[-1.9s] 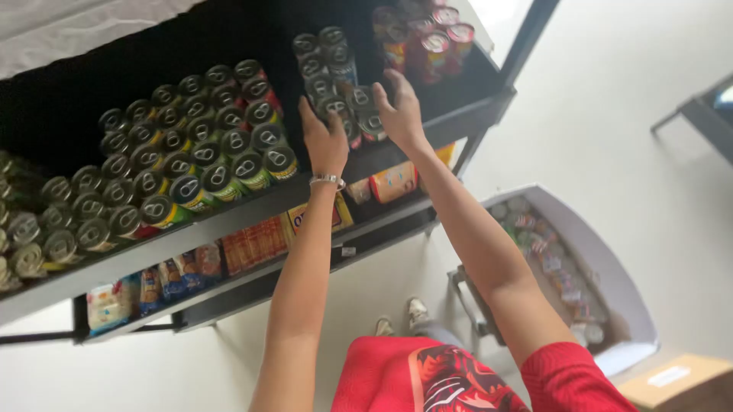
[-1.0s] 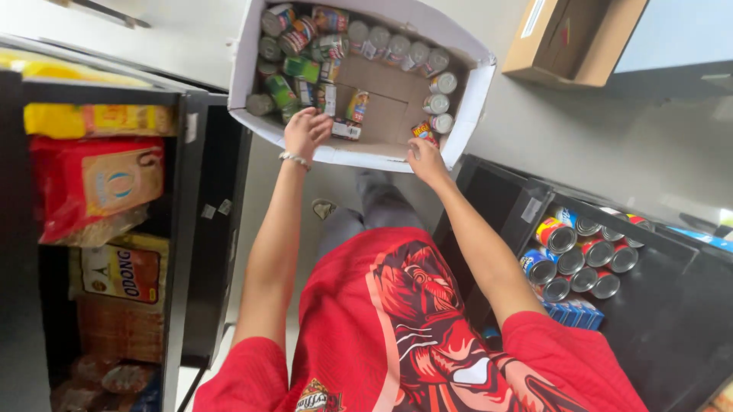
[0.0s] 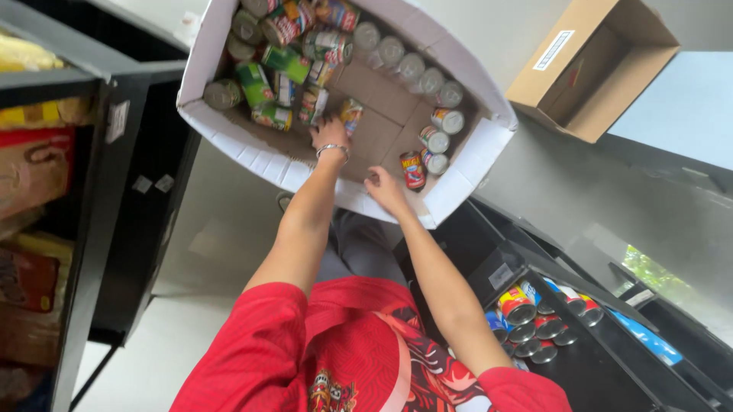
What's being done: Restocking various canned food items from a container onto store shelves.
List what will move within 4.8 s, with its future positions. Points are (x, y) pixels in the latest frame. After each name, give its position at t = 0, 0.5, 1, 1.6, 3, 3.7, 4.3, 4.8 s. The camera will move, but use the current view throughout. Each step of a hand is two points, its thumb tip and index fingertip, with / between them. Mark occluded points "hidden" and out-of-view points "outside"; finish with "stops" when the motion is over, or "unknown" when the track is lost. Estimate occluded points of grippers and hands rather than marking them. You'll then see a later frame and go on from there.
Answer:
yellow and blue label can: (350, 114) (251, 214) outside hidden outside stops
red can with red rim: (412, 169) (412, 169) (412, 169) (412, 169) (412, 169) (412, 169) (401, 166) (374, 174)
left hand: (349, 140)/(334, 115) (266, 219)/(220, 188) outside outside outside (303, 214)/(299, 188) (345, 191)/(340, 178) (338, 197)/(329, 173)
right hand: (365, 181)/(369, 169) (278, 223)/(255, 192) outside unknown

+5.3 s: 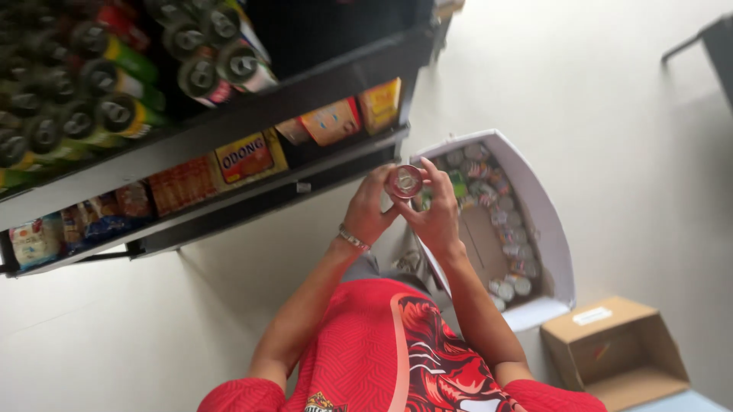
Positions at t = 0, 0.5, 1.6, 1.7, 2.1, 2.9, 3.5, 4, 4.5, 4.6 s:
red can with red rim: (404, 182) (237, 98) outside outside outside hidden hidden hidden hidden hidden
white 555 can with red logo: (442, 242) (442, 242) (442, 242) (442, 242) (442, 242) (442, 242) (442, 242) (450, 251) (464, 227) (447, 224)
left hand: (402, 202)/(392, 167) (276, 118)/(215, 58) outside outside outside (452, 226)/(456, 219) (443, 241)/(434, 234) (446, 243)/(446, 237) (459, 238)/(460, 231) (442, 237)/(443, 227)
right hand: (396, 199)/(424, 159) (274, 138)/(254, 71) outside outside outside (442, 230)/(459, 218) (463, 271)/(470, 270) (465, 274)/(471, 273) (457, 256)/(483, 221) (441, 248)/(463, 212)

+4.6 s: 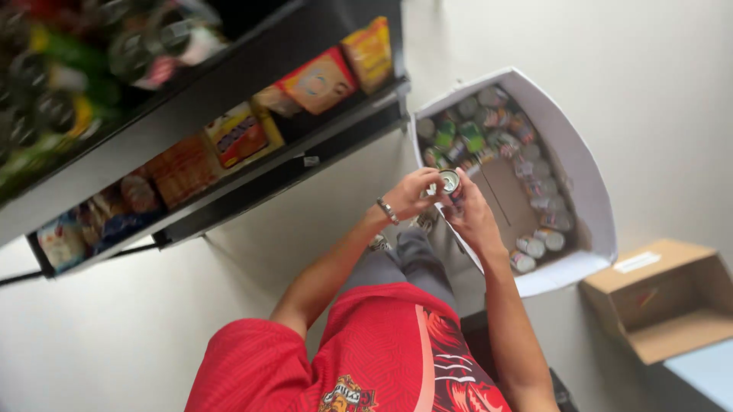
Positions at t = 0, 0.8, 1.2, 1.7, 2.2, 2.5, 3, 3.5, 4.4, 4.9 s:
white 555 can with red logo: (447, 183) (251, 224) (219, 184) (118, 47) (157, 2) (168, 8) (185, 7) (163, 20) stops
left hand: (443, 200)/(442, 188) (261, 243)/(226, 200) (253, 200)/(139, 168) (149, 83)/(62, 28) (132, 43)/(112, 4) (144, 41)/(105, 1) (171, 49)/(114, 0) (168, 74)/(117, 22) (452, 189)/(453, 168) (468, 188)/(464, 165)
right hand: (441, 212)/(464, 168) (262, 261)/(225, 213) (207, 229)/(178, 174) (118, 89)/outside (153, 35)/outside (169, 42)/outside (190, 47)/outside (211, 66)/outside (481, 234)/(492, 229) (483, 238)/(487, 237)

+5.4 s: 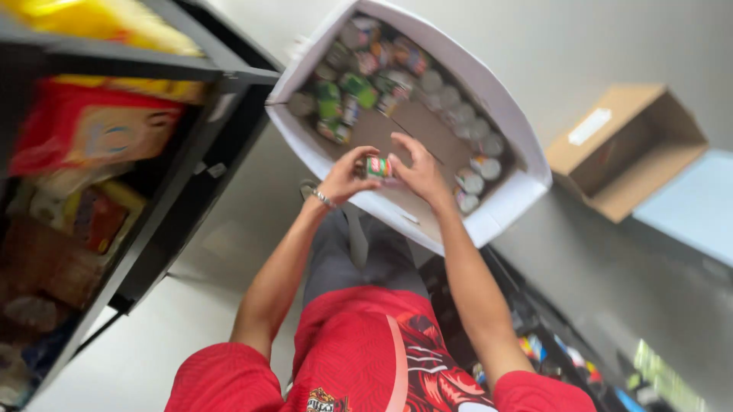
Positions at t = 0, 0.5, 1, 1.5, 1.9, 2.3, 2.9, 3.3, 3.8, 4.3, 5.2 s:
white and green label can: (376, 168) (116, 334) outside outside outside outside stops
white, green and orange label can: (470, 181) (470, 181) (470, 181) (470, 181) (470, 181) (470, 181) (470, 181) (470, 181) (460, 182) (372, 221) outside
left hand: (378, 187)/(377, 153) (100, 354)/(25, 351) outside outside outside outside (288, 185)/(300, 173) (392, 175)/(398, 173) (397, 191)/(401, 186) (360, 247)/(374, 202) outside
right hand: (395, 152)/(398, 129) (142, 349)/(50, 314) outside unknown

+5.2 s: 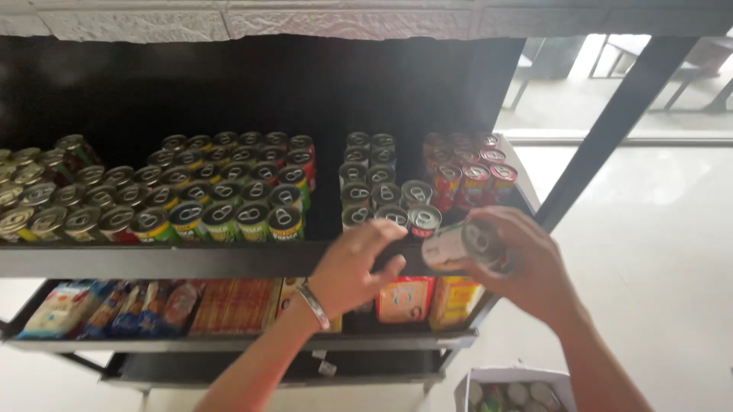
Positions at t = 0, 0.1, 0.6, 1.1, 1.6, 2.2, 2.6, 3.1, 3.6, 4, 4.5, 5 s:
white, green and orange label can: (464, 246) (466, 208) (411, 145) (401, 165) (417, 155) stops
white, blue and orange label can: outside outside outside outside outside outside outside outside (552, 387) (462, 288) (460, 168) (418, 113)
left hand: (402, 263)/(401, 231) (385, 215)/(383, 188) (386, 180)/(376, 151) (382, 178)/(373, 157) (503, 274)/(511, 264) outside outside outside outside/(519, 389) (456, 331)/(440, 284) (432, 208)/(423, 166) (397, 148)/(386, 129)
right hand: (467, 264)/(474, 213) (463, 221)/(471, 174) (404, 147)/(407, 120) (390, 164)/(396, 153) (561, 318)/(551, 309) outside outside outside (542, 406)/(547, 367) (465, 321)/(460, 264) (461, 187)/(465, 139) (411, 109)/(416, 87)

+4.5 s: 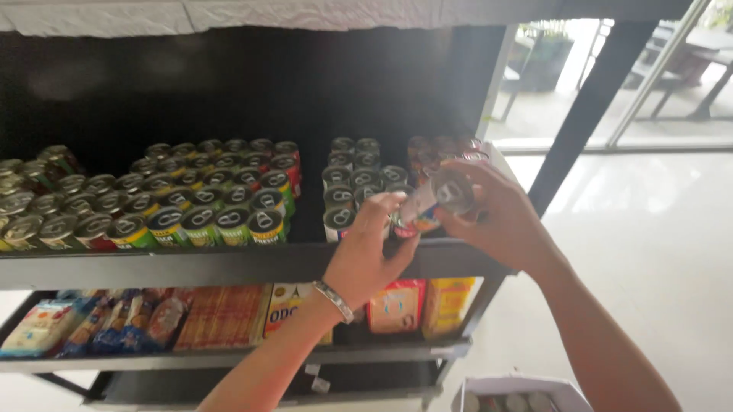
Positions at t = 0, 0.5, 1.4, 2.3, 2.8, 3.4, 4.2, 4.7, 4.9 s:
white, blue and orange label can: (439, 198) (400, 136) (396, 160) hidden hidden hidden hidden hidden hidden
left hand: (413, 239)/(401, 196) (381, 171)/(370, 150) (418, 195)/(410, 185) outside outside outside/(561, 398) outside outside outside
right hand: (442, 217)/(444, 166) (392, 132)/(398, 110) (423, 168)/(417, 166) outside outside outside outside outside outside

